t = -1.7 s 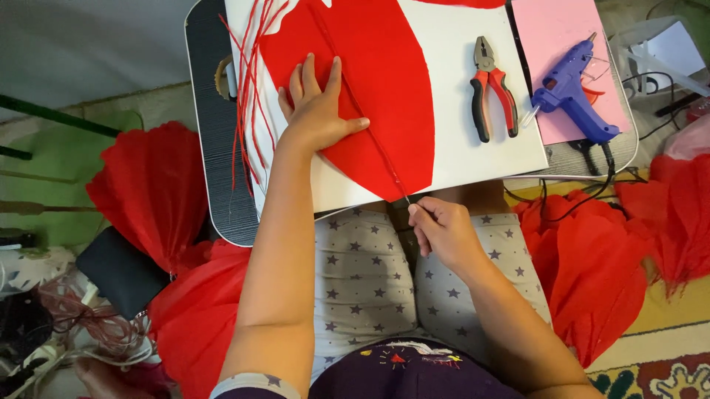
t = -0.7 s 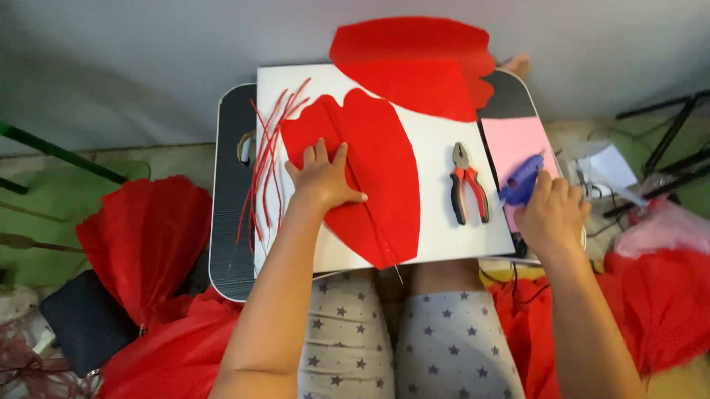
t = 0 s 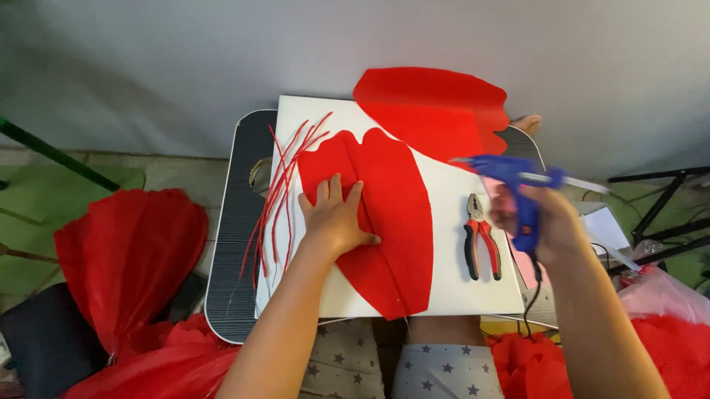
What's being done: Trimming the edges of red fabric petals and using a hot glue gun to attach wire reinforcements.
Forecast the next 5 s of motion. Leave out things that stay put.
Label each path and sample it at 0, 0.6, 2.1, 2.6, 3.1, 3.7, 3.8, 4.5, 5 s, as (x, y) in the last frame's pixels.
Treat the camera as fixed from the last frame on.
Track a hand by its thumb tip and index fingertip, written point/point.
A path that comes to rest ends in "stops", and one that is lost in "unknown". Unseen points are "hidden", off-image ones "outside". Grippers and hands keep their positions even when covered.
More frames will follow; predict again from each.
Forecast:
blue hot glue gun: (517, 186) (412, 161) (406, 171) (408, 165) (409, 169) (403, 153) (404, 149) (399, 152) (393, 145)
right hand: (529, 192)/(506, 188) (408, 157)/(411, 174) (406, 170)/(407, 187) (405, 166)/(407, 186) (408, 171)/(411, 191) (397, 153)/(401, 171) (398, 152)/(402, 171) (394, 153)/(401, 177) (388, 147)/(396, 169)

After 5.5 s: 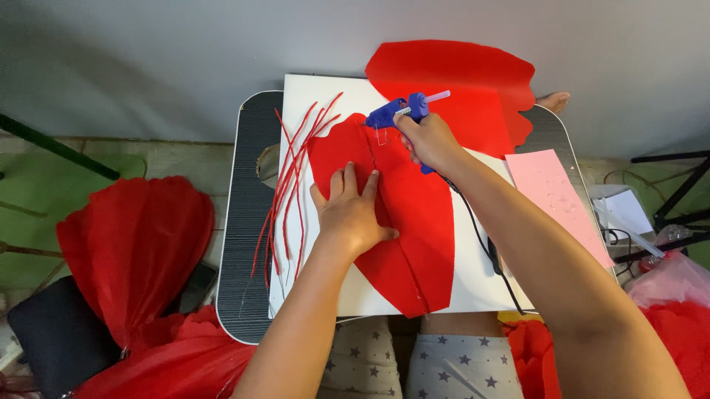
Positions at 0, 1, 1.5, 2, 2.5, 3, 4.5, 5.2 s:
blue hot glue gun: (402, 116) (443, 163) (429, 176) (432, 188) (439, 201) (445, 214) (466, 217) (455, 253)
right hand: (396, 122)/(403, 146) (436, 158)/(440, 184) (427, 174)/(427, 201) (432, 186)/(431, 214) (439, 202)/(441, 231) (442, 214)/(441, 235) (464, 217)/(464, 238) (459, 255)/(460, 274)

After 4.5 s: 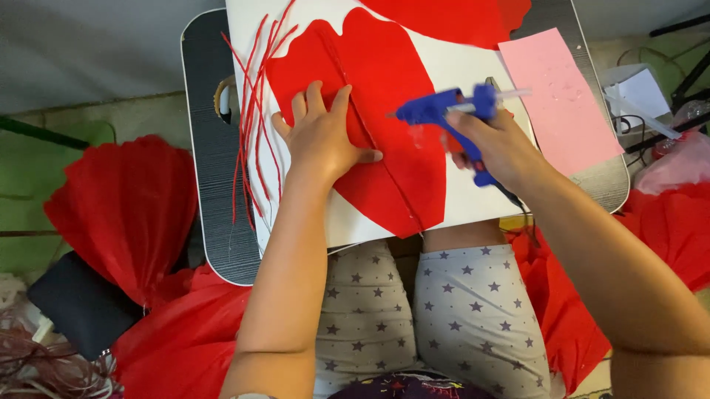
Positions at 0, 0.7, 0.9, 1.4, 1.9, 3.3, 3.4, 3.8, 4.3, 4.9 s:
blue hot glue gun: (449, 114) (444, 158) (446, 166) (458, 186) (471, 206) (474, 217) (471, 215) (475, 219) (483, 229) (553, 133)
right hand: (446, 114)/(450, 138) (447, 159)/(451, 180) (451, 168)/(460, 195) (462, 188)/(472, 214) (474, 210)/(484, 241) (476, 225)/(482, 249) (473, 221)/(480, 247) (476, 227)/(484, 254) (488, 234)/(492, 258) (555, 163)/(580, 137)

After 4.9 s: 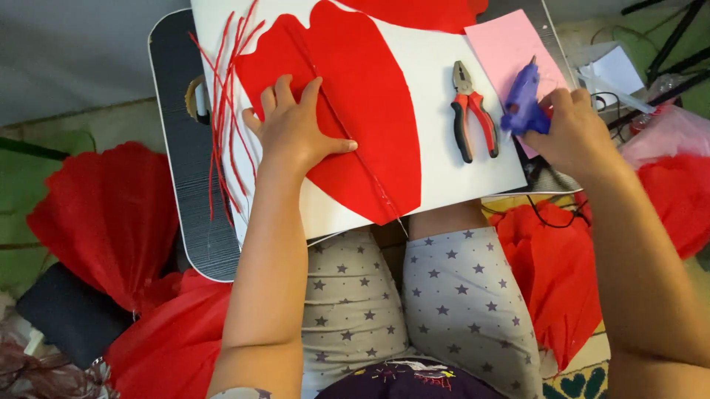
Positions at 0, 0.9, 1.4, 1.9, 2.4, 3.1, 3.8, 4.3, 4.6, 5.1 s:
left hand: (356, 145)/(317, 82) (356, 147)/(319, 86) (355, 147)/(318, 84) (356, 162)/(316, 85) (356, 165)/(312, 85) (350, 163)/(310, 80) (346, 149)/(310, 77) (348, 143)/(306, 72) (354, 147)/(305, 74) (356, 149)/(304, 75)
right hand: (528, 135)/(551, 106) (409, 231)/(405, 226) (404, 234)/(397, 213) (402, 235)/(395, 211) (400, 240)/(394, 213) (359, 146)/(355, 144) (360, 133)/(354, 144) (303, 45)/(292, 33) (300, 44)/(287, 24) (304, 47)/(279, 18)

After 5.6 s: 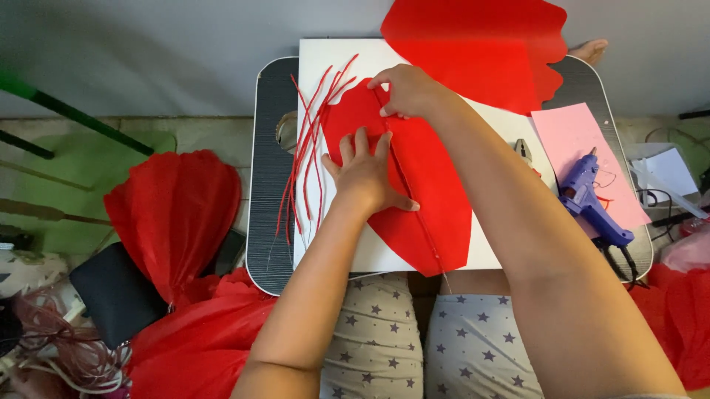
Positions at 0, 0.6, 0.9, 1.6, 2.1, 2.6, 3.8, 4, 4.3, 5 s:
left hand: (415, 210)/(384, 136) (410, 214)/(386, 138) (406, 218)/(388, 135) (405, 222)/(392, 139) (408, 214)/(393, 142) (385, 145)/(382, 141) (518, 395)/(524, 334) (522, 395)/(530, 344) (514, 395)/(520, 346) outside/(497, 333)
right hand: (389, 114)/(372, 91) (398, 137)/(401, 108) (406, 162)/(416, 145) (423, 209)/(434, 195) (426, 223)/(438, 206) (554, 275)/(526, 299) outside/(519, 376) (554, 387)/(532, 386) outside outside/(513, 392)

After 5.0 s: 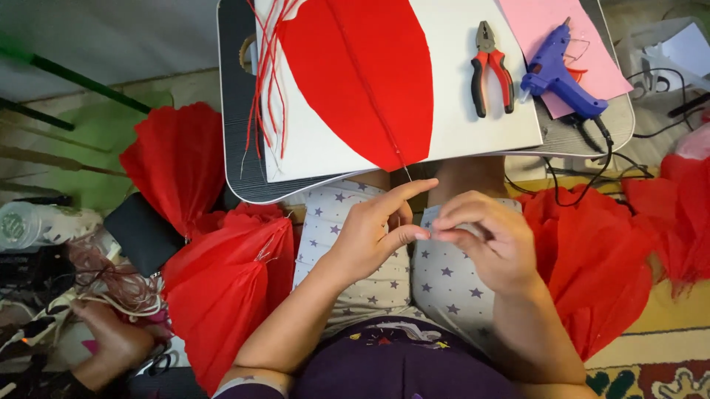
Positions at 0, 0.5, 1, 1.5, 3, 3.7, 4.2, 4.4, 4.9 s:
left hand: (430, 235)/(430, 182) (425, 247)/(435, 190) (229, 178)/(243, 191) (288, 179)/(286, 142) (389, 188)/(400, 139) (395, 199)/(407, 147) (400, 206)/(407, 146) (404, 201)/(411, 148) (373, 151)/(387, 124)
right hand: (440, 233)/(440, 224) (464, 238)/(453, 248) (488, 195)/(494, 208) (442, 210)/(444, 199) (393, 170)/(388, 167) (402, 168)/(392, 178) (415, 179)/(407, 174) (409, 175)/(402, 187) (487, 124)/(475, 179)

